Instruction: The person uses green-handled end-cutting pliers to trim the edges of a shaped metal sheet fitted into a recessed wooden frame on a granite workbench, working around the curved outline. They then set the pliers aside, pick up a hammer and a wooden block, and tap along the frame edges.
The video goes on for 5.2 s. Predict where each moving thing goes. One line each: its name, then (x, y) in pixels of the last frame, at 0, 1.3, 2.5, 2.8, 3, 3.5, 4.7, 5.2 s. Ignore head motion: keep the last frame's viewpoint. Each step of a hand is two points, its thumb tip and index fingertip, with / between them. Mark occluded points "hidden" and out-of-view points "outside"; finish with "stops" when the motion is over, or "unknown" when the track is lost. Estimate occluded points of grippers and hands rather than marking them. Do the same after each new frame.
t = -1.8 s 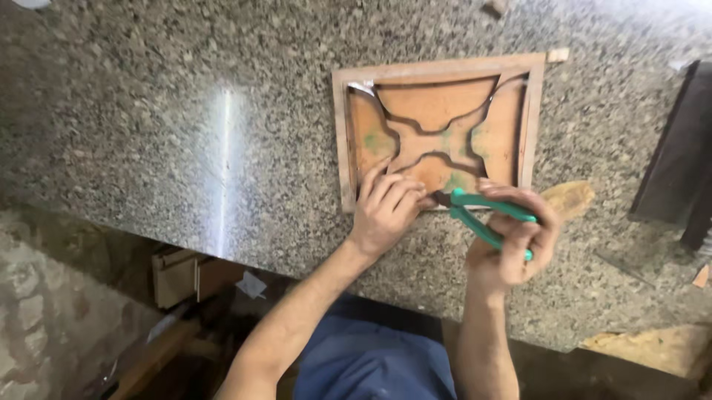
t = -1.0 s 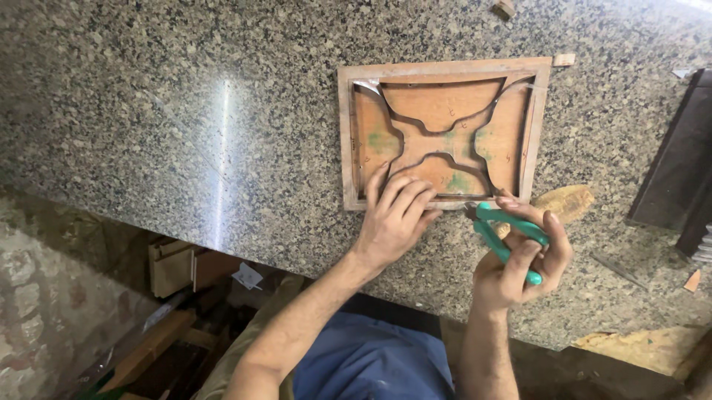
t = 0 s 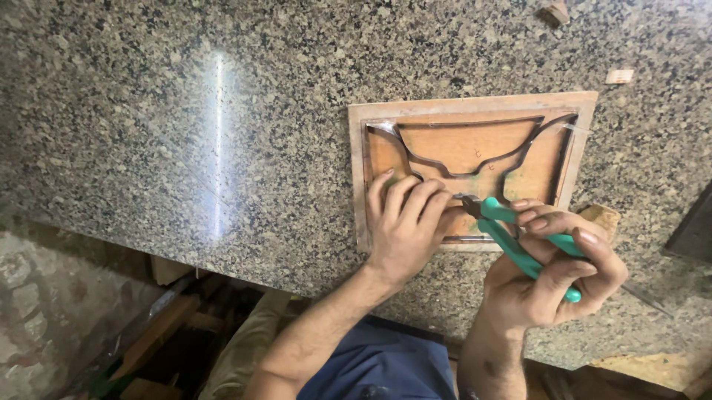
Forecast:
green-handled cutting pliers: (510, 227) (503, 224) (493, 224) (486, 191) (489, 173) (520, 253) (535, 216) (525, 208)
right hand: (586, 274)/(580, 243) (579, 260)/(563, 232) (574, 206)/(536, 222) (536, 107)/(499, 140) (519, 61)/(497, 102) (598, 233)/(556, 218) (623, 227)/(608, 184) (604, 209)/(583, 178)

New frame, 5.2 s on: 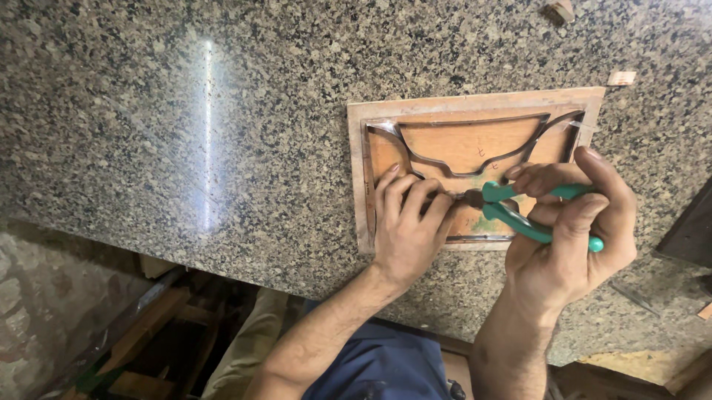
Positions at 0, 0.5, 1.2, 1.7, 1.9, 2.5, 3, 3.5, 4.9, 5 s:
green-handled cutting pliers: (517, 206) (514, 202) (502, 185) (596, 228) (534, 259) (524, 238) (513, 237) (501, 257) (527, 233) (553, 249)
right hand: (596, 207)/(576, 175) (591, 197)/(571, 156) (571, 96)/(527, 136) outside/(679, 189) (606, 278)/(575, 233) (599, 258)/(597, 202) (581, 263)/(566, 200) (559, 284)/(529, 258) (603, 252)/(610, 215) (630, 283)/(662, 232)

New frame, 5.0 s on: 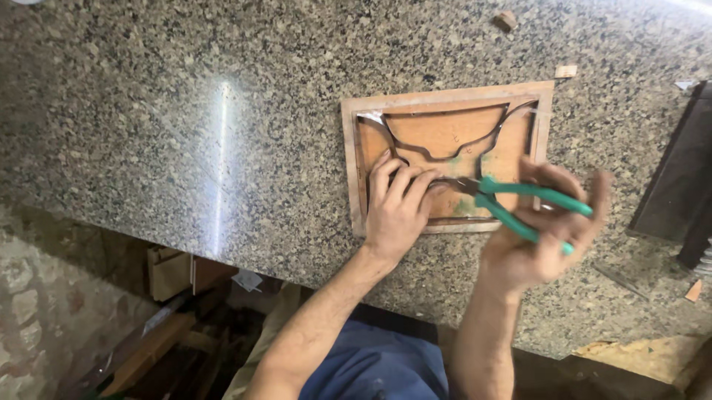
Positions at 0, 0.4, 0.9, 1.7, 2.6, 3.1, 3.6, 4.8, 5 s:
green-handled cutting pliers: (514, 202) (507, 214) (538, 282) (568, 353) (572, 381) (570, 377) hidden (522, 280) (507, 259)
wooden frame with curved metal inserts: (444, 161) (445, 162) (446, 165) (444, 170) (439, 200) (439, 200) (439, 200) (463, 146) (464, 136)
left hand: (436, 188)/(433, 172) (440, 189)/(433, 176) (430, 193)/(427, 162) (424, 177)/(445, 162) unknown
right hand: (577, 219)/(600, 178) (561, 232)/(586, 194) (582, 298)/(591, 260) (550, 331)/(551, 307) (548, 362)/(551, 339) (544, 361)/(543, 337) (527, 348)/(525, 335) (565, 297)/(574, 261) (550, 282)/(559, 248)

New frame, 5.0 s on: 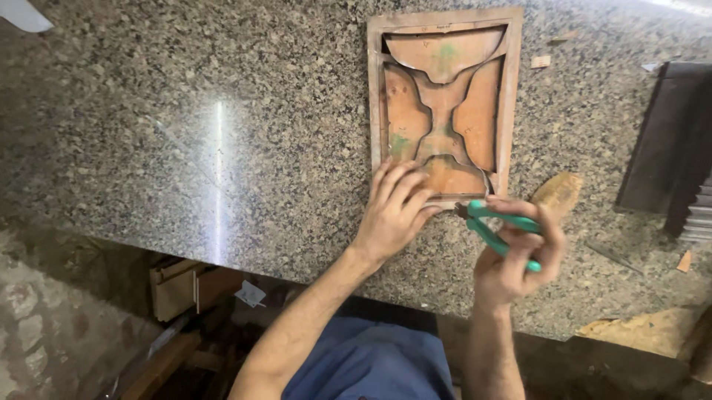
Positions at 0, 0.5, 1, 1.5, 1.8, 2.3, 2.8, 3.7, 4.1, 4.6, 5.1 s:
green-handled cutting pliers: (495, 226) (479, 210) (473, 207) (472, 205) (465, 202) (459, 152) (487, 220) (473, 209) (471, 213) (487, 215) (483, 215)
right hand: (538, 242)/(543, 209) (527, 234)/(526, 203) (519, 230)/(514, 200) (517, 223)/(508, 195) (515, 179)/(494, 194) (475, 78)/(465, 105) (536, 210)/(523, 185) (518, 219)/(503, 183) (513, 232)/(498, 199) (544, 231)/(549, 197) (533, 240)/(534, 200)

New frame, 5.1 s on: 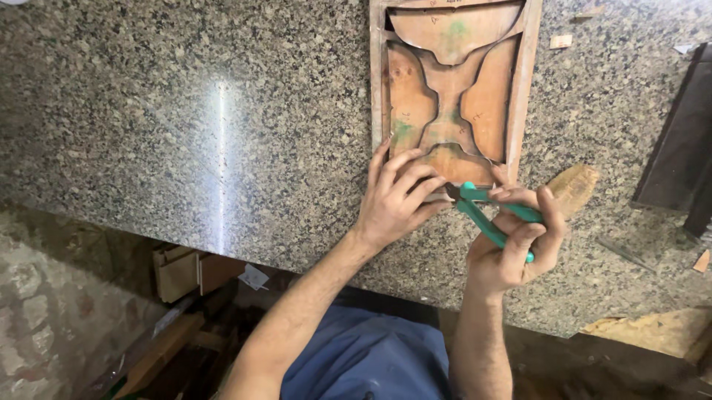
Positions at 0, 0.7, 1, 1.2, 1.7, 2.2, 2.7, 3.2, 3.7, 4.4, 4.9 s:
green-handled cutting pliers: (487, 209) (487, 212) (476, 218) (498, 207) (507, 228) (531, 219) (498, 171) (486, 161) (481, 158) (467, 116) (499, 189)
left hand: (447, 207)/(441, 180) (446, 208)/(441, 180) (446, 207)/(441, 178) (448, 206)/(437, 177) (447, 207)/(439, 183) (448, 217)/(440, 197) (447, 172)/(435, 152) (440, 171)/(434, 157) (439, 170)/(433, 156) stops
right hand: (541, 237)/(543, 194) (540, 244)/(530, 195) (525, 242)/(505, 218) (562, 236)/(567, 192) (541, 253)/(553, 217) (597, 248)/(598, 209) (571, 197)/(553, 168) (557, 178)/(533, 158) (549, 168)/(527, 157) (501, 31)/(484, 68) (566, 164)/(536, 164)

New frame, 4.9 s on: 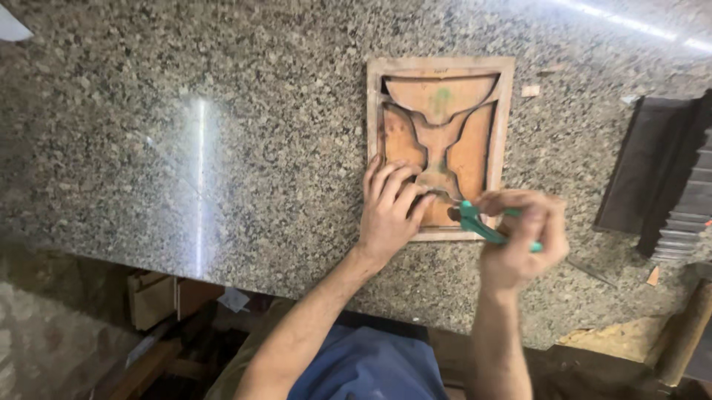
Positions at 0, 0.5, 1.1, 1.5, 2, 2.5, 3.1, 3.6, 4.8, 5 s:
green-handled cutting pliers: (485, 223) (489, 204) (506, 213) (504, 238) (517, 292) (501, 298) (510, 271) (484, 193) (481, 179) (481, 180)
right hand: (541, 204)/(515, 202) (533, 206)/(551, 168) (561, 224)/(570, 187) (549, 253)/(559, 217) (536, 293)/(546, 264) (503, 288)/(505, 266) (546, 280)/(550, 245) (532, 178)/(520, 148) (530, 167)/(520, 139) (532, 167)/(520, 141)

